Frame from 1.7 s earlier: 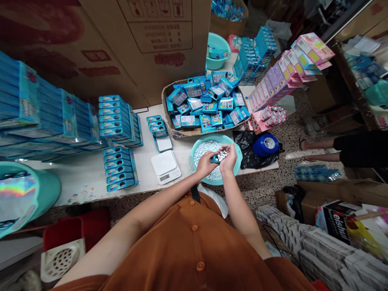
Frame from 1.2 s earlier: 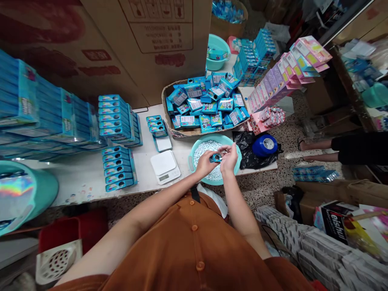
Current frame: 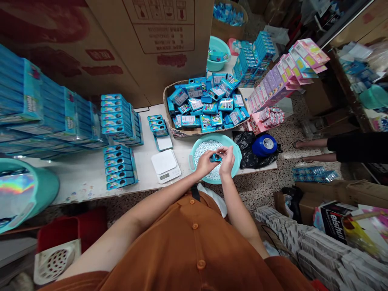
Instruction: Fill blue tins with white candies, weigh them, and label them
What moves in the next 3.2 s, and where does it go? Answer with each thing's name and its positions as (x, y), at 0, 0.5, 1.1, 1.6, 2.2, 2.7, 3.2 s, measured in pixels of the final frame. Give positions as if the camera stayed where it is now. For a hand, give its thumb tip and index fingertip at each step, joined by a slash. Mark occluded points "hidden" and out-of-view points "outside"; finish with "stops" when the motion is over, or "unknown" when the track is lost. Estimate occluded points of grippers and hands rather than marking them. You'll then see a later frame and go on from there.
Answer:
blue candy tin: (215, 158) (212, 157) (161, 164) (159, 161) stops
left hand: (218, 162)/(219, 154) (212, 162)/(210, 154) (163, 167)/(158, 162) (161, 169)/(151, 158) (160, 197)/(154, 187) (149, 191)/(147, 183) (158, 161)/(166, 164)
right hand: (232, 148)/(219, 150) (236, 153)/(230, 155) (215, 164)/(214, 166) (215, 169)/(214, 171) (210, 168)/(210, 169) (205, 169)/(205, 167) (212, 171)/(212, 170)

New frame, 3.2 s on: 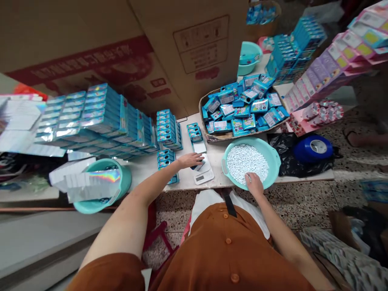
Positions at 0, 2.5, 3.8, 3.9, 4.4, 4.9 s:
left hand: (196, 162)/(202, 166) (203, 168)/(202, 163) (199, 172)/(197, 164) (200, 171)/(199, 164) (194, 166)/(192, 159) (194, 174)/(188, 164)
right hand: (246, 176)/(246, 174) (240, 171)/(238, 171) (246, 175)/(246, 176) stops

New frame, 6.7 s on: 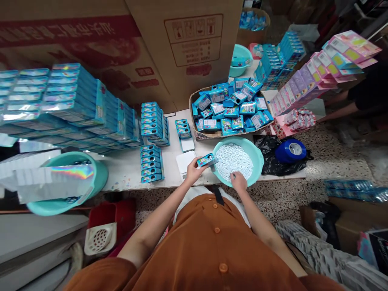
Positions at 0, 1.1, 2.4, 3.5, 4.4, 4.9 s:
blue candy tin: (206, 160) (182, 160) (193, 151) (182, 156) (182, 160) (182, 160)
left hand: (207, 165)/(203, 158) (180, 176)/(170, 168) (190, 156)/(190, 148) (184, 161)/(179, 156) (179, 174)/(172, 163) (175, 182)/(171, 174)

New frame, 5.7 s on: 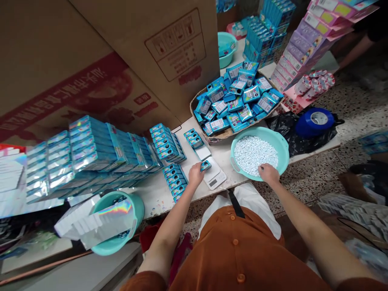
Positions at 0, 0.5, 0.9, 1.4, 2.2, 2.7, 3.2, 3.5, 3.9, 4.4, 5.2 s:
blue candy tin: (205, 166) (198, 146) (222, 151) (241, 155) (220, 156) (217, 168) (215, 175) (215, 180) (220, 182) (215, 185) (204, 171)
left hand: (204, 170)/(203, 163) (198, 150)/(197, 144) (224, 156)/(222, 144) (242, 159)/(243, 149) (223, 161)/(218, 154) (219, 172)/(215, 165) (218, 180)/(214, 173) (217, 184)/(213, 177) (223, 186)/(220, 178) (218, 187)/(213, 179) (208, 177)/(200, 167)
right hand: (260, 167)/(260, 170) (260, 167)/(260, 169) (260, 167)/(260, 169) (260, 166)/(260, 169) (254, 161)/(254, 161) (245, 156)/(245, 155) (248, 159)/(246, 159) (253, 159)/(254, 160) (241, 167)/(239, 166) (235, 177)/(238, 164) (255, 168)/(256, 167)

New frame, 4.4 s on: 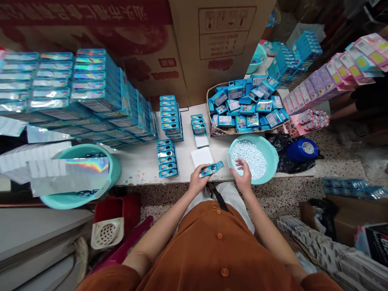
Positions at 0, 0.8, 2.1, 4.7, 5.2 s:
blue candy tin: (212, 169) (201, 156) (202, 149) (200, 131) (200, 131)
blue candy tin: hidden hidden hidden (233, 150) (252, 160)
left hand: (211, 173)/(208, 165) (200, 164)/(196, 151) (201, 152)/(202, 146) (235, 153)/(233, 144) (250, 166)/(250, 158)
right hand: (232, 168)/(237, 158) (245, 170)/(245, 169) (245, 170)/(244, 171) unknown

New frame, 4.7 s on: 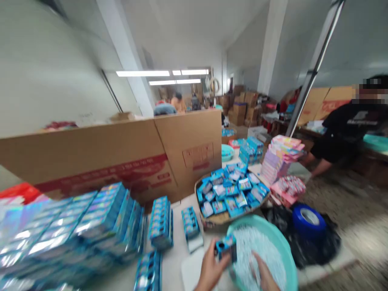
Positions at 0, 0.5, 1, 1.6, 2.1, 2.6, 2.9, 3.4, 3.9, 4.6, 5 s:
blue candy tin: (226, 247) (251, 256) (259, 259) (254, 270) (267, 257) (276, 259) (277, 257) (273, 251) stops
handful of white candies: hidden (275, 250) (283, 246) (280, 245) (281, 237) (283, 236) (283, 239) (280, 236) (282, 239) (282, 238) hidden
left hand: (228, 250)/(224, 237) (253, 268)/(248, 253) (256, 255)/(256, 239) (235, 250)/(254, 249) (271, 263)/(262, 254) (282, 266)/(271, 252) (285, 265)/(274, 251) (281, 258)/(270, 246) (282, 258)/(270, 245) (281, 256)/(270, 242) (280, 253)/(270, 242)

